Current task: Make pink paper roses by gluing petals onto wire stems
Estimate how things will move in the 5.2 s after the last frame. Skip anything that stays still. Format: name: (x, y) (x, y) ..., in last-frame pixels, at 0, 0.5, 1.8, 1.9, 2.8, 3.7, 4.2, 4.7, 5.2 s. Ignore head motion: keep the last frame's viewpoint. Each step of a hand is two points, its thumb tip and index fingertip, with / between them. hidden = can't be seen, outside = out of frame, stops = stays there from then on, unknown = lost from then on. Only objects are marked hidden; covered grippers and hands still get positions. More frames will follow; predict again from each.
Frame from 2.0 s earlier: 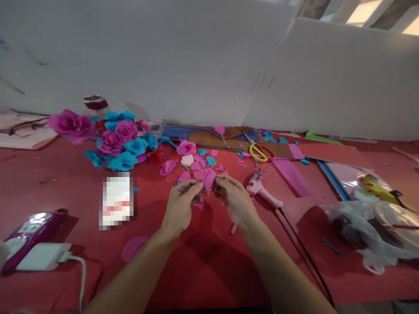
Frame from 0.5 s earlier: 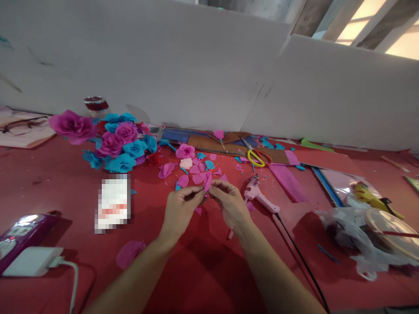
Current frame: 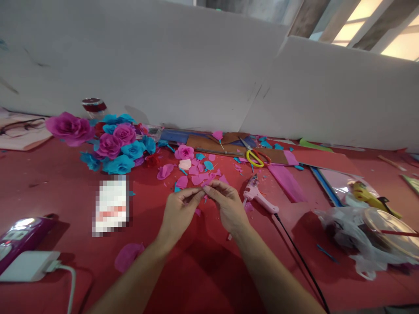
pink paper rosebud on wire stem: (205, 188) (204, 190) (203, 194) (205, 193) (206, 193) (210, 193) (211, 201) (213, 204) (212, 183)
left hand: (207, 193)/(209, 190) (207, 197)/(210, 199) (207, 197)/(210, 194) (208, 199)/(212, 195) (206, 198)/(210, 197) (208, 197)/(209, 206) (213, 202)/(221, 202) (217, 206)/(224, 207) (212, 191)/(215, 183)
right hand: (206, 189)/(208, 187) (205, 190)/(204, 190) (202, 194)/(208, 185) (205, 191)/(212, 190) (204, 191)/(207, 192) (209, 190)/(208, 196) (216, 183)/(219, 193) (221, 181)/(221, 188) (217, 185)/(217, 186)

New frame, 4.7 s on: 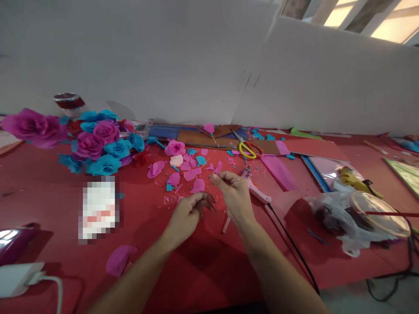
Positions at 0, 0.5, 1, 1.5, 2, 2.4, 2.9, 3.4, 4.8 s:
pink paper rosebud on wire stem: (206, 200) (202, 179) (194, 183) (183, 180) (177, 176) (180, 180) (154, 159) (172, 173) (153, 168)
left hand: (209, 201)/(217, 201) (202, 187)/(206, 178) (195, 181)/(198, 177) (187, 178)/(189, 179) (182, 174)/(180, 177) (183, 177)/(180, 180) (167, 168)/(162, 171) (184, 176)/(183, 175) (176, 176)/(172, 172)
right hand: (211, 176)/(213, 183) (207, 181)/(208, 182) (197, 186)/(193, 182) (191, 193)/(184, 195) (186, 198)/(186, 200) (189, 199)/(186, 201) (191, 199)/(187, 201) (197, 188)/(194, 196) (206, 186)/(202, 185)

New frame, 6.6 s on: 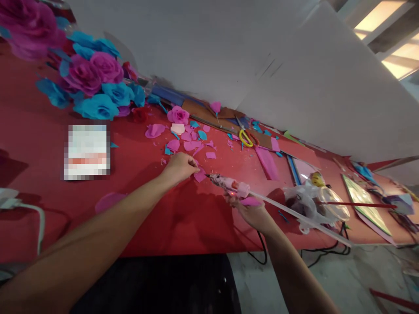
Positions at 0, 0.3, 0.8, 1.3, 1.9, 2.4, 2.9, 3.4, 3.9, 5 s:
pink hot glue gun: (234, 188) (227, 185) (232, 182) (235, 179) (243, 173) (253, 166) stops
pink paper rosebud on wire stem: hidden hidden hidden hidden (187, 147) (189, 140) (192, 132) (198, 136) (203, 136) (202, 140)
pink paper petal: (200, 176) (200, 175) (200, 173) (200, 173) (198, 164) (267, 69) (222, 138) (222, 140) (219, 139) (217, 141)
rectangular pink paper scrap: (251, 201) (240, 210) (240, 206) (241, 203) (231, 195) (231, 195) (231, 195) (231, 195) hidden hidden
left hand: (198, 170)/(197, 173) (199, 170)/(198, 172) (196, 174)/(198, 171) (196, 173)/(197, 170) (195, 158)/(198, 154) unknown
right hand: (229, 196)/(225, 195) (222, 195)/(218, 189) unknown

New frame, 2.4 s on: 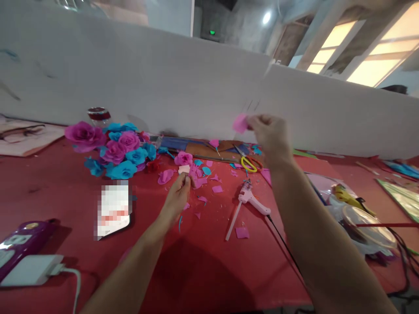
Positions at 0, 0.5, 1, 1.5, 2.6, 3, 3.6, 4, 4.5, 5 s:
pink paper rosebud on wire stem: (194, 184) (195, 177) (200, 180) (204, 180) (204, 182) (205, 184) (208, 185) stops
pink paper petal: (241, 123) (221, 177) (221, 179) (218, 179) (216, 183) (214, 184) (212, 184) stops
right hand: (245, 126)/(239, 133) (228, 175)/(227, 178) (229, 176)/(226, 178) (226, 178)/(223, 180) (222, 181)/(219, 185) (220, 182)/(217, 185) stops

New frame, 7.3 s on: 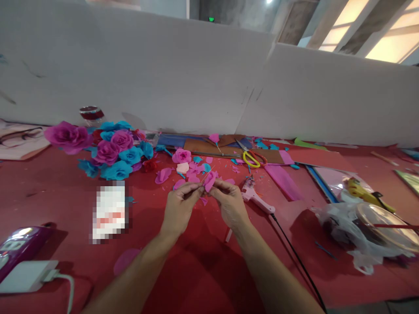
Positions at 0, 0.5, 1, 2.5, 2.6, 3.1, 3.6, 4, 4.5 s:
pink paper rosebud on wire stem: (209, 183) (209, 183) (211, 183) (209, 187) (209, 187) (209, 192) (207, 188) (209, 194) (208, 191)
pink paper petal: (210, 181) (211, 180) (212, 181) (209, 186) (210, 186) (210, 192) (207, 188) (209, 194) (208, 191)
left hand: (204, 190)/(207, 186) (204, 192)/(208, 189) (205, 193)/(208, 190) (203, 194)/(206, 190) (203, 193)/(206, 189) (202, 195)/(206, 193) stops
right hand: (209, 189)/(207, 183) (206, 189)/(206, 187) (207, 189)/(206, 189) (209, 191)/(204, 191) (210, 190)/(203, 190) (205, 192)/(204, 194) (202, 194)/(204, 187) (207, 193)/(202, 192) (203, 195)/(205, 192)

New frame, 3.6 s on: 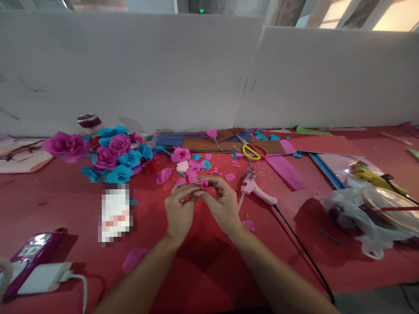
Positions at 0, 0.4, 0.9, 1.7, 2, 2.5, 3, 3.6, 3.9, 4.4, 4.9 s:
pink paper rosebud on wire stem: (204, 184) (206, 190) (205, 187) (204, 184) (210, 186) (156, 164) (161, 176) (158, 169) (160, 169) (160, 168) (163, 168)
left hand: (198, 191)/(203, 189) (201, 191)/(205, 192) (200, 191)/(204, 190) (203, 190)/(207, 188) (210, 194)/(214, 189) (166, 175)/(165, 176) (176, 181)/(176, 174) (174, 181)/(175, 177) (176, 183)/(175, 178) (179, 180)/(179, 180) (183, 178)/(183, 182)
right hand: (199, 191)/(201, 183) (204, 189)/(198, 188) (200, 191)/(201, 188) (205, 185)/(204, 184) (213, 176)/(211, 180) (207, 183)/(202, 181) (188, 183)/(184, 180) (191, 181)/(188, 180) (186, 184)/(184, 183) (192, 176)/(190, 182) (192, 183)/(192, 183)

